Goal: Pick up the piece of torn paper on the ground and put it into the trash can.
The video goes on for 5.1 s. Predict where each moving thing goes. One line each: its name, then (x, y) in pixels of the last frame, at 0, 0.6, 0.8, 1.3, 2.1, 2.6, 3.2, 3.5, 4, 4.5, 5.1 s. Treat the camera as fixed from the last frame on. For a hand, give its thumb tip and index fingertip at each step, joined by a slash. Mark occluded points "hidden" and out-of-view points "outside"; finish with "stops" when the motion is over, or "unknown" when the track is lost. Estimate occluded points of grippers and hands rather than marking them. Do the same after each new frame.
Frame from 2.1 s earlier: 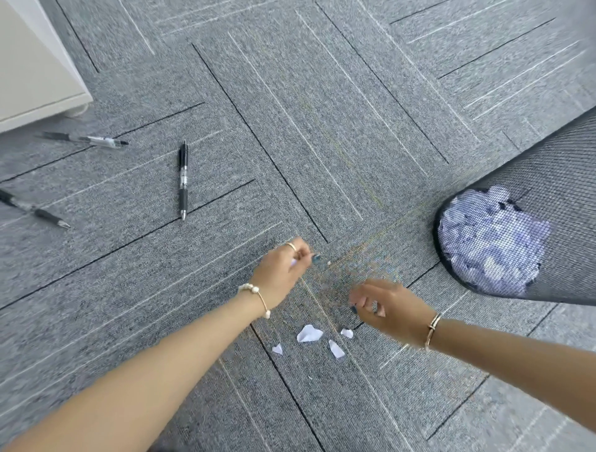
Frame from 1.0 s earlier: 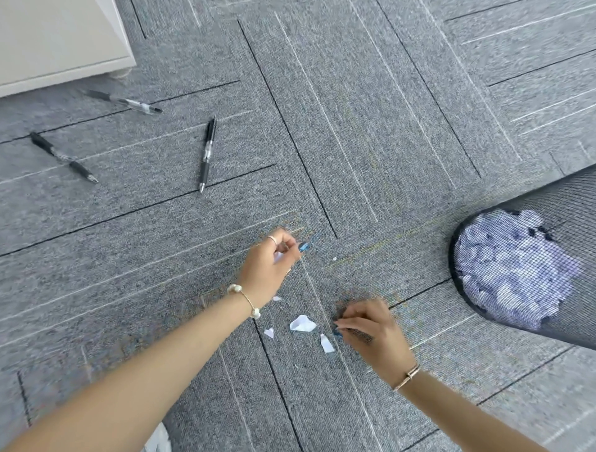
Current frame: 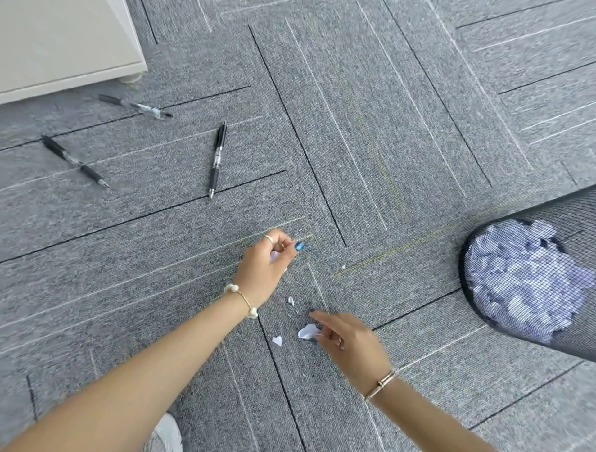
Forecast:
bunch of torn paper scraps: (275, 255) (254, 248) (247, 247) (250, 247) (278, 241) (281, 244) (383, 180) outside outside hidden hidden
large white paper scrap: (309, 332) (284, 303) (284, 305) (272, 341) (344, 273) (340, 267) (417, 207) outside hidden hidden hidden
left hand: (298, 246)/(294, 252) (275, 236)/(273, 242) (268, 235)/(265, 241) (271, 235)/(268, 240) (300, 232)/(295, 237) (301, 236)/(298, 239) (415, 171)/(403, 178) outside outside outside outside
right hand: (317, 336)/(310, 318) (287, 305)/(284, 295) (288, 304)/(290, 304) (270, 341)/(265, 331) (345, 272)/(346, 264) (344, 269)/(344, 266) (415, 211)/(421, 212) outside outside outside outside

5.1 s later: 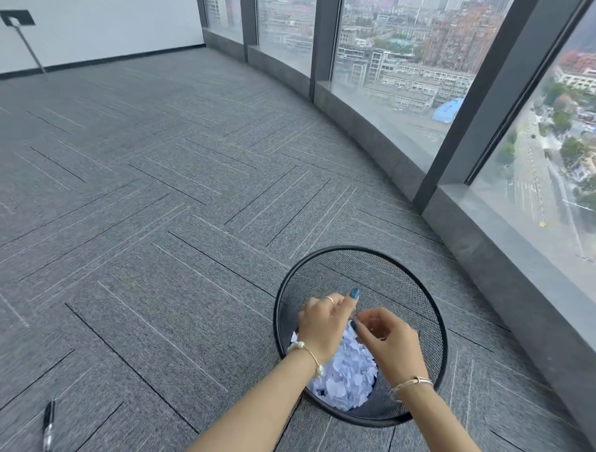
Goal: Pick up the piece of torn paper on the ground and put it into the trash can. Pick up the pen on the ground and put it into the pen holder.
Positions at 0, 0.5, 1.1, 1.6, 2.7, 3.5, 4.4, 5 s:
black pen: (48, 435) (48, 435) (48, 435) (48, 435) (43, 443) outside outside outside
left hand: (355, 295)/(355, 312) (352, 288)/(355, 292) (155, 236)/(162, 235) outside outside outside outside outside
right hand: (354, 325)/(356, 323) (355, 311)/(356, 307) (177, 263)/(178, 265) (9, 349)/(14, 353) (32, 435)/(34, 407) outside outside outside

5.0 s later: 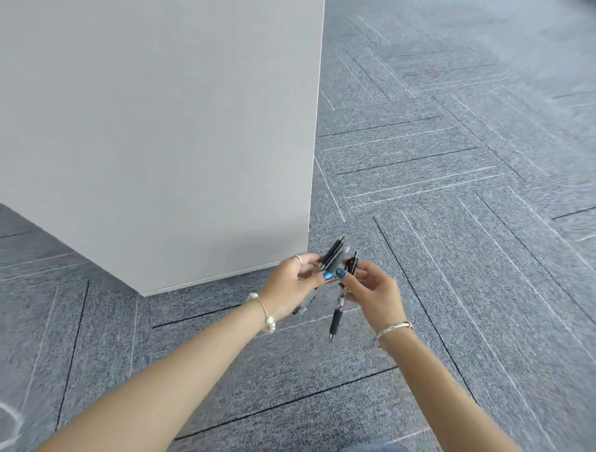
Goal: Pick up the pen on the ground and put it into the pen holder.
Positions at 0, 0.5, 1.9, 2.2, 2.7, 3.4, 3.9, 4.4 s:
black pen: (343, 296) outside hidden hidden hidden hidden hidden hidden
clear and grey pen: (324, 279) (496, 44) hidden hidden hidden hidden hidden hidden
left hand: (332, 275)/(333, 260) outside unknown
right hand: (339, 276)/(340, 267) outside unknown

